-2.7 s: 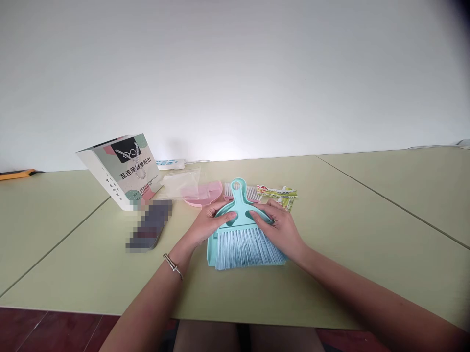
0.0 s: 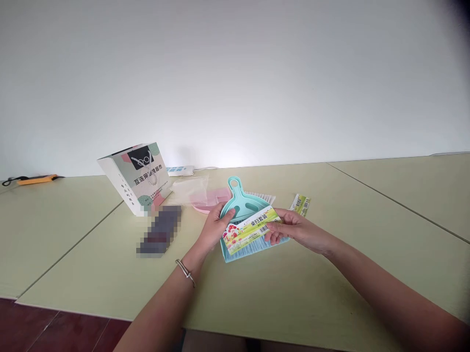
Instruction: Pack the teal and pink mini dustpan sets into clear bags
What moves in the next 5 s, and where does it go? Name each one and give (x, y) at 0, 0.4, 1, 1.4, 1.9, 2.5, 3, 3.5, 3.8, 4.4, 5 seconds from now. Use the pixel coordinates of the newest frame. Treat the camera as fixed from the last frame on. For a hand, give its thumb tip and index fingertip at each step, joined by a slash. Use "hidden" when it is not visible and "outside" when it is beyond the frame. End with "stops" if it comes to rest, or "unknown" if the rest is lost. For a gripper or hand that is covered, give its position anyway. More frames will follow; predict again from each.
teal dustpan: (248, 224) (249, 220) (254, 212) (266, 210) (269, 218) (277, 230) (264, 215) (259, 208) (261, 209) (257, 208) (253, 208)
teal hand brush: (246, 216) (246, 213) (251, 205) (263, 205) (264, 214) (270, 225) (259, 208) (257, 202) (258, 203) (254, 203) (252, 202)
colorful paper label: (251, 229) (253, 224) (257, 217) (269, 212) (272, 214) (280, 225) (266, 215) (263, 211) (265, 212) (257, 214) (253, 212)
clear plastic bag: (189, 193) (189, 193) (189, 193) (193, 191) (223, 198) (226, 202) (240, 191) (245, 185) (248, 194) (252, 195) (252, 205)
left hand: (238, 208)/(236, 205) (247, 218)/(236, 202) (247, 212)/(235, 200) (218, 208)/(214, 205) (224, 208)/(222, 220) (216, 209)/(218, 215) (239, 214)/(242, 214) (224, 198)/(219, 191) (253, 218)/(251, 212) (246, 217)/(241, 206) (240, 207)/(242, 207)
right hand: (267, 225)/(260, 227) (264, 223)/(259, 220) (263, 220)/(256, 213) (271, 208)/(268, 201) (274, 211)/(270, 205) (281, 219)/(272, 216) (268, 214)/(265, 209) stops

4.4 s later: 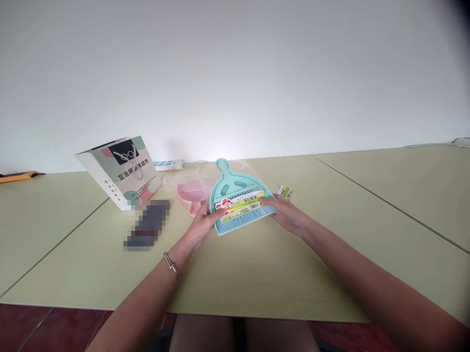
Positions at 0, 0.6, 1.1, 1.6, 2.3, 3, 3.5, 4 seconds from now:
teal dustpan: (241, 200) (237, 201) (233, 195) (238, 192) (239, 185) (287, 179) (328, 195) (328, 200)
teal hand brush: (239, 196) (235, 196) (232, 189) (238, 186) (239, 181) (286, 174) (327, 191) (327, 196)
pink dustpan: (195, 192) (195, 192) (195, 192) (195, 192) (195, 192) (195, 192) (195, 191) (209, 177)
colorful paper label: (241, 206) (236, 205) (231, 194) (235, 194) (237, 195) (284, 181) (324, 197) (323, 203)
clear plastic bag: (235, 189) (235, 198) (233, 196) (238, 194) (240, 185) (287, 179) (328, 196) (330, 203)
left hand: (229, 209)/(225, 199) (222, 200)/(227, 200) (219, 202)/(217, 200) (222, 203)/(210, 186) (223, 205)/(208, 183) (213, 197)/(220, 197) (204, 210)/(196, 206) (189, 191)/(184, 191)

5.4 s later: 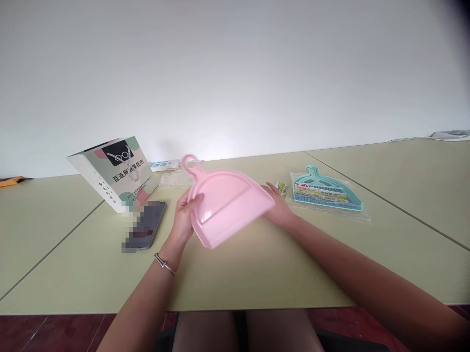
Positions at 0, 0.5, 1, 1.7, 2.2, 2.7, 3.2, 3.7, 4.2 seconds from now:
pink dustpan: (228, 203) (223, 208) (241, 224) (242, 226) (238, 228) (238, 228) (249, 247) (242, 235) (234, 224)
pink brush with white bristles: hidden (266, 204) (240, 218) (239, 219) (236, 221) (236, 221) (249, 237) (241, 226) (232, 216)
colorful paper label: (281, 191) (281, 191) (281, 191) (281, 191) (281, 191) (281, 191) (281, 191) (283, 198) (270, 209)
left hand: (204, 195)/(203, 188) (209, 195)/(211, 190) (230, 206)/(234, 200) (231, 208)/(228, 216) (227, 205)/(226, 216) (227, 207)/(228, 213) (244, 220)/(243, 228) (235, 211)/(235, 219) (223, 203)/(222, 211)
right hand: (256, 197)/(249, 196) (283, 177)/(277, 187) (250, 198)/(253, 202) (245, 202)/(237, 203) (243, 207)/(236, 203) (243, 206)/(235, 203) (240, 205)/(238, 214) (272, 191)/(273, 195) (265, 210)/(270, 199)

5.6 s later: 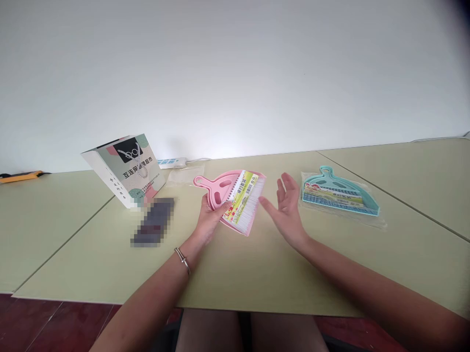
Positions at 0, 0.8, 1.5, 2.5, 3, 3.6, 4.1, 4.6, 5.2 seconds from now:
pink dustpan: (235, 198) (273, 192) (268, 195) (260, 201) (262, 203) (266, 194) (266, 192) (244, 207) (245, 213)
pink brush with white bristles: (230, 194) (269, 185) (263, 191) (254, 195) (256, 195) (261, 188) (262, 186) (242, 200) (243, 206)
colorful paper label: (240, 198) (276, 192) (272, 194) (264, 203) (265, 199) (267, 196) (267, 195) (244, 210) (244, 206)
clear plastic bag: (185, 176) (185, 175) (219, 196) (236, 180) (239, 181) (254, 170) (254, 173) (242, 187) (241, 197)
left hand: (231, 201)/(218, 194) (213, 183)/(208, 178) (233, 196)/(227, 202) (249, 211)/(247, 214) (252, 207)/(250, 211) (232, 180)/(215, 173) (255, 202)/(244, 196) (235, 214)/(226, 202) (231, 203)/(230, 208)
right hand: (258, 199)/(276, 173) (275, 187)/(274, 181) (270, 191)/(270, 185) (260, 199)/(258, 194) (258, 202)/(257, 194) (265, 193)/(269, 186) (266, 192)/(267, 186) (265, 200)/(272, 198) (256, 204)/(255, 207)

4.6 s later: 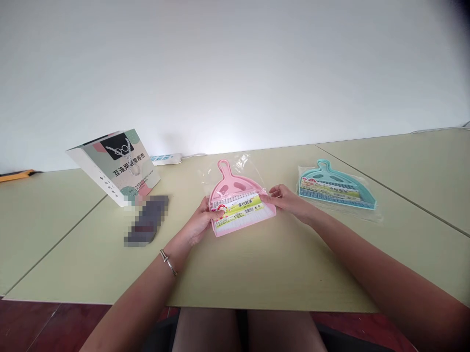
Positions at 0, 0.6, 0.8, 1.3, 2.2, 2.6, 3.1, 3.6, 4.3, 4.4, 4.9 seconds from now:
pink dustpan: (239, 203) (240, 209) (240, 205) (235, 199) (241, 199) (240, 196) (234, 174) (234, 192) (231, 206) (226, 199) (242, 192)
pink brush with white bristles: (237, 197) (238, 202) (237, 199) (235, 194) (240, 195) (238, 191) (233, 169) (234, 188) (229, 200) (222, 194) (238, 189)
colorful paper label: (238, 207) (238, 202) (240, 207) (238, 202) (243, 204) (242, 202) (239, 186) (239, 205) (237, 215) (235, 204) (254, 194)
clear plastic bag: (236, 184) (236, 193) (237, 196) (235, 194) (241, 199) (240, 197) (236, 174) (237, 192) (233, 208) (229, 202) (242, 190)
left hand: (229, 212)/(221, 199) (225, 201)/(225, 205) (224, 201)/(222, 204) (222, 212)/(224, 200) (227, 223)/(224, 200) (222, 203)/(225, 208) (214, 196)/(217, 189) (224, 210)/(201, 180) (215, 195)/(213, 188) (210, 194)/(206, 189) (214, 192)/(214, 203)
right hand: (260, 196)/(267, 194) (251, 200)/(251, 203) (253, 200)/(250, 201) (259, 203)/(254, 199) (264, 215)/(285, 226) (258, 215)/(261, 184) (262, 197)/(255, 196) (258, 205)/(260, 211) (253, 209)/(254, 208) (256, 198)/(258, 198) (258, 193)/(267, 193)

